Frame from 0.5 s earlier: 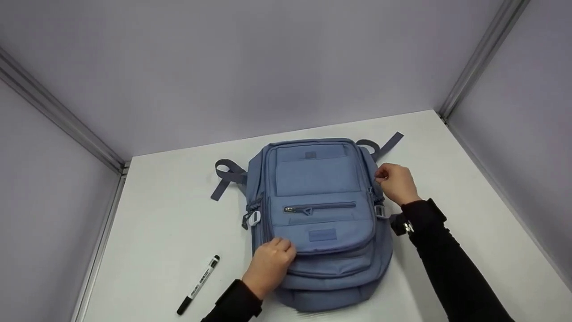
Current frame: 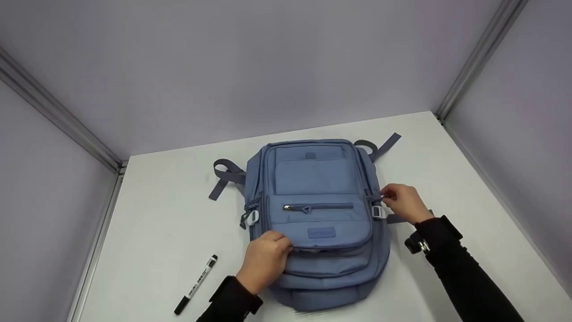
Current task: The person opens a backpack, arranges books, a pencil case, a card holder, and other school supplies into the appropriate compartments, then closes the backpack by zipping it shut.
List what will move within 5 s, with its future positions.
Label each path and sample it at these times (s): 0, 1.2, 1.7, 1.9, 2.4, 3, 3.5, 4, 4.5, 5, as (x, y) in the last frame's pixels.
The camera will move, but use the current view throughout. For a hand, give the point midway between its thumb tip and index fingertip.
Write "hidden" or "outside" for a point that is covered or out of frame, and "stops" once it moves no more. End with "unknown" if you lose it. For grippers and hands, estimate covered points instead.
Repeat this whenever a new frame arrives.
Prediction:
black and white marker pen: (197, 284) (197, 284) (197, 284) (201, 278) (212, 262) (286, 216) (304, 205) hidden hidden hidden
left hand: (291, 243) (256, 209) (186, 299) unknown
right hand: (382, 195) (347, 204) (346, 202) (347, 202) (348, 197) (347, 184) (347, 187) (347, 194) (345, 227) (350, 231)

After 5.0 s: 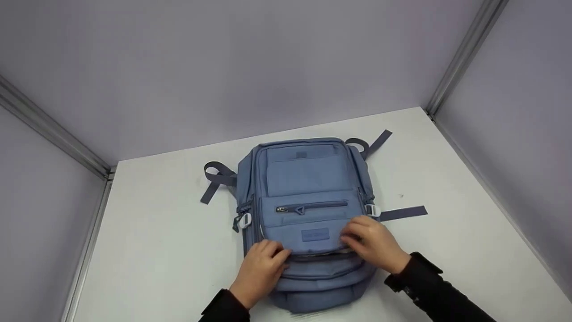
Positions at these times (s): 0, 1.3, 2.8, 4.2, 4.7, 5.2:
left hand: (291, 255) (284, 250) (283, 248) (313, 264) (302, 265) (259, 251)
right hand: (343, 230) (369, 210) (311, 264) (332, 257) (329, 252) (330, 251)

